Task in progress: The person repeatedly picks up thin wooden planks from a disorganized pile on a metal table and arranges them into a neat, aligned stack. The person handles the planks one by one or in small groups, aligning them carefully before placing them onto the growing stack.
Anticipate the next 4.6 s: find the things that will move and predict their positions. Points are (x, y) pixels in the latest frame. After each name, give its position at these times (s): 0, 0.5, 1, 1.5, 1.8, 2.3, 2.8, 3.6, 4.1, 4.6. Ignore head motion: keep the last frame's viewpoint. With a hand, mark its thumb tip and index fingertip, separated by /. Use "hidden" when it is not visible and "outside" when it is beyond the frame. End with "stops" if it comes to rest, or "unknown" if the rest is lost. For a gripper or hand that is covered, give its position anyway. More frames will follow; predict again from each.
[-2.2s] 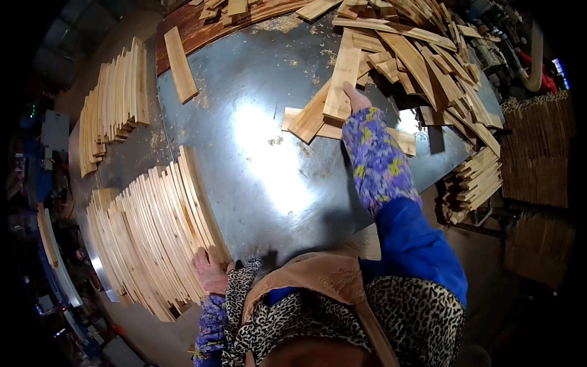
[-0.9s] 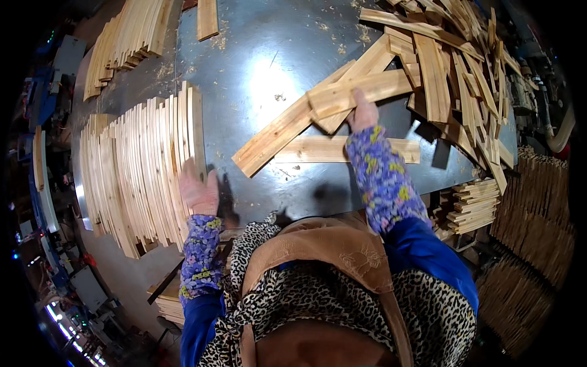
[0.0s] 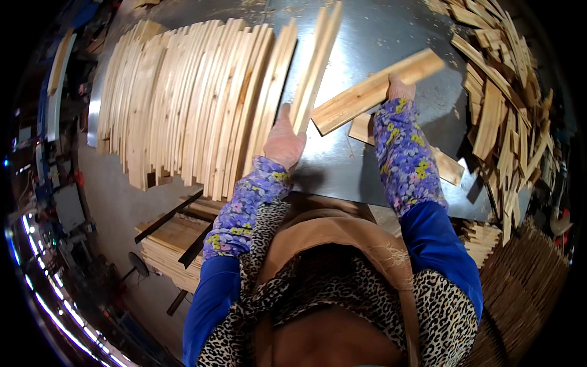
long orange-streaked wooden plank: (378, 91) (292, 88) (306, 83) (306, 83) hidden hidden hidden hidden hidden hidden
light wooden plank: (408, 147) (405, 145) (307, 82) (306, 69) (306, 69) hidden hidden hidden hidden hidden
pair of thin wooden planks: (315, 69) (286, 84) (286, 84) (286, 84) hidden hidden hidden hidden hidden hidden
tan wooden plank: outside outside outside outside outside (301, 64) (301, 64) hidden hidden hidden
long grained wooden plank: (489, 119) (489, 119) (489, 119) (489, 119) (489, 119) (489, 119) (489, 119) (477, 119) (403, 92) (414, 93)
long wide wooden plank: (535, 151) (535, 151) (535, 151) (535, 151) (535, 151) (535, 151) (535, 151) (540, 158) (448, 123) (456, 111)
long knotty wooden plank: (493, 75) (493, 75) (493, 75) (493, 75) (493, 75) (493, 75) (493, 75) (493, 75) (493, 75) (423, 36)
left hand: (298, 134)/(280, 108) (279, 159)/(265, 131) (285, 159)/(268, 133) (297, 129)/(277, 107) (285, 129)/(273, 110) (291, 128)/(278, 112) (315, 117)/(289, 90) (487, 139)/(483, 116) (357, 152)/(346, 142) (387, 168)/(372, 141)
right hand: (391, 76)/(410, 90) (356, 149)/(360, 122) (309, 75)/(318, 72) (322, 31)/(337, 25) outside (296, 7)/(298, 6) (460, 156)/(451, 160) (497, 137)/(490, 135) (412, 162)/(404, 153) (465, 67)/(461, 47)

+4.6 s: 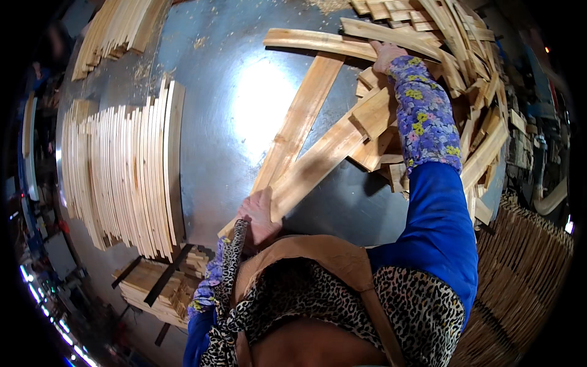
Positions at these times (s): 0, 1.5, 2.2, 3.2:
long grained wooden plank: (293, 130) (286, 148) stops
long wide wooden plank: (323, 154) (226, 198) (226, 198) (291, 154)
long knotty wooden plank: (330, 43) (189, 170) (110, 169) (86, 200)
thin wooden plank: hidden (213, 160) (187, 169) (183, 152)
left hand: (280, 217)/(262, 190) (191, 198)/(202, 190) (120, 217)/(115, 206) (245, 197)/(237, 169)
right hand: (380, 67)/(373, 43) (209, 160)/(216, 155) (183, 173)/(198, 164) (348, 126)/(354, 118)

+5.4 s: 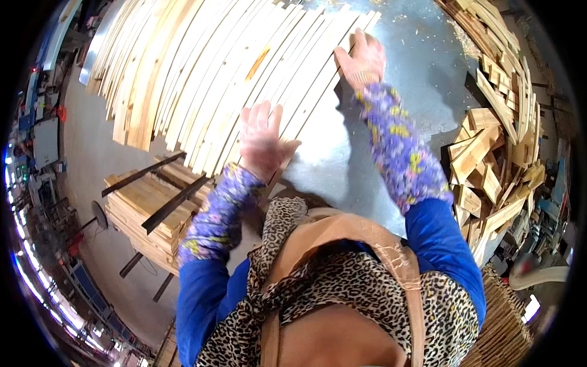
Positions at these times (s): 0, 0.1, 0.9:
left hand: (286, 133)/(270, 102) (296, 139)/(283, 109) (139, 95)/(131, 85)
right hand: (331, 55)/(356, 43) (339, 40)/(357, 26) (290, 122)/(304, 115)

